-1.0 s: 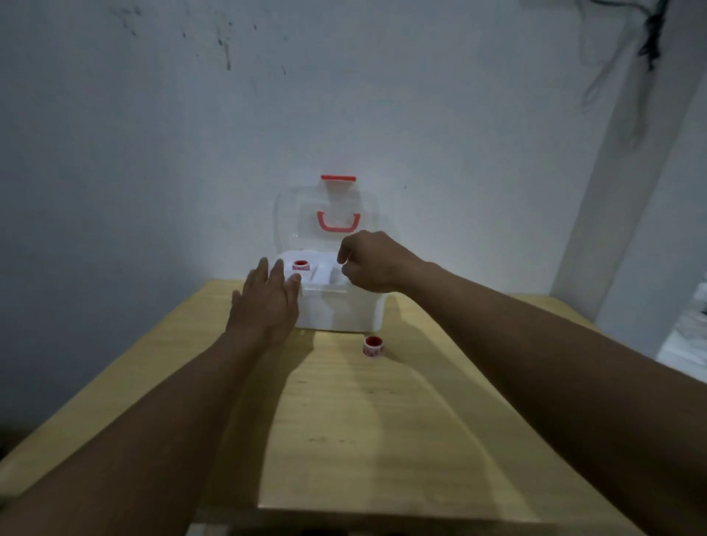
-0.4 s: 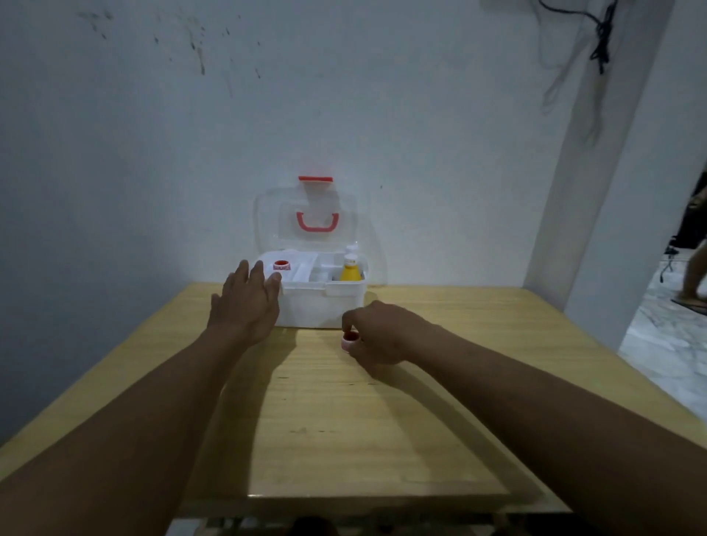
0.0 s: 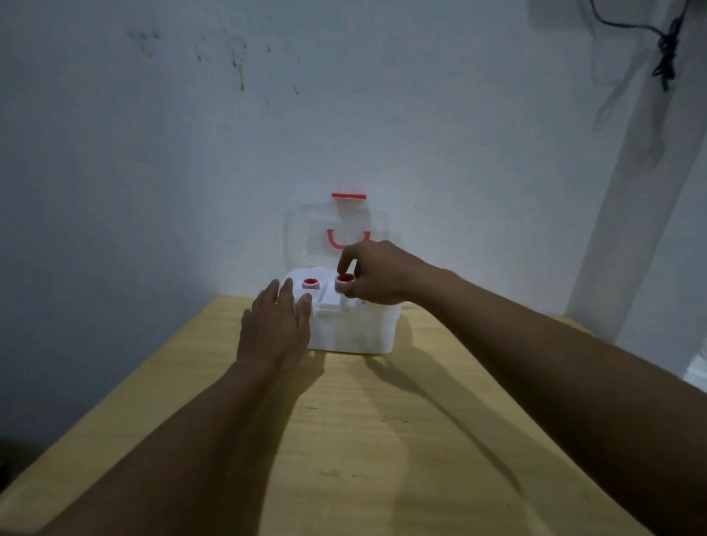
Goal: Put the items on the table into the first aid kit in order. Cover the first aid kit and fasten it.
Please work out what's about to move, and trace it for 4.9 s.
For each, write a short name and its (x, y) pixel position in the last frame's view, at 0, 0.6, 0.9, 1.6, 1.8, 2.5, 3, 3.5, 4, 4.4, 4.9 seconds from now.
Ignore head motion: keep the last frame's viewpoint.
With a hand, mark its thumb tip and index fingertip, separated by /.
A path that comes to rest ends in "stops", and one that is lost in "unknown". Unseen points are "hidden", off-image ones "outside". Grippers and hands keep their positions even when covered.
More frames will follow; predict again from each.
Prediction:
small red and white tape roll: (345, 283) (292, 271) (296, 279) (294, 278) (293, 274) (298, 278) (298, 278) (298, 278) hidden hidden hidden
left hand: (309, 294)/(290, 280) (306, 295)/(288, 275) (306, 295)/(290, 272) (305, 294)/(290, 276) (304, 295)/(289, 274) (301, 285)/(292, 277) (309, 209)/(300, 183) (292, 225)/(296, 235) (334, 303)/(308, 281) (332, 311)/(305, 277) (327, 311)/(292, 261)
right hand: (333, 285)/(337, 274) (290, 276)/(295, 266) (296, 276)/(293, 270) (294, 277)/(293, 270) (294, 272)/(296, 268) (324, 245)/(318, 246) (385, 206)/(392, 205) (394, 244)/(384, 238) (344, 302)/(373, 273) (350, 302)/(374, 270) (359, 312)/(386, 264)

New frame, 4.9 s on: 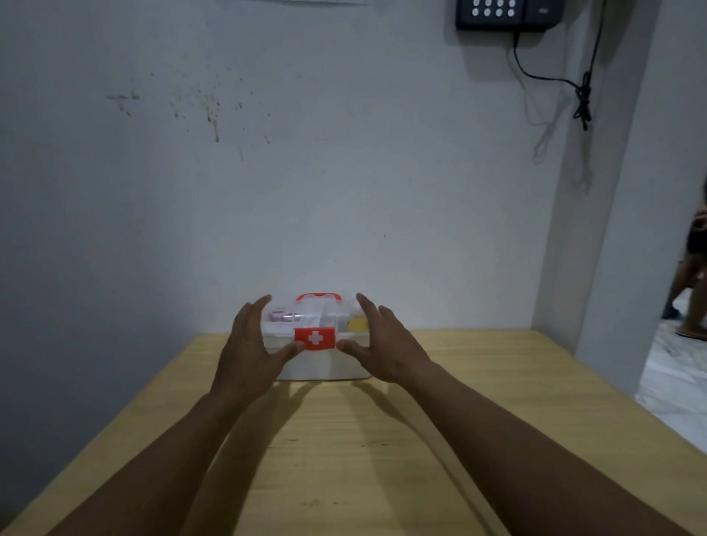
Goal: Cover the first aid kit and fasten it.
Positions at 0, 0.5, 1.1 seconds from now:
white first aid kit with clear lid and red latch: (317, 338) (326, 337) (401, 324)
left hand: (306, 343)/(270, 297) (298, 351)/(276, 303) (372, 336)/(352, 290)
right hand: (337, 341)/(360, 293) (363, 347)/(371, 296) (433, 336)/(440, 290)

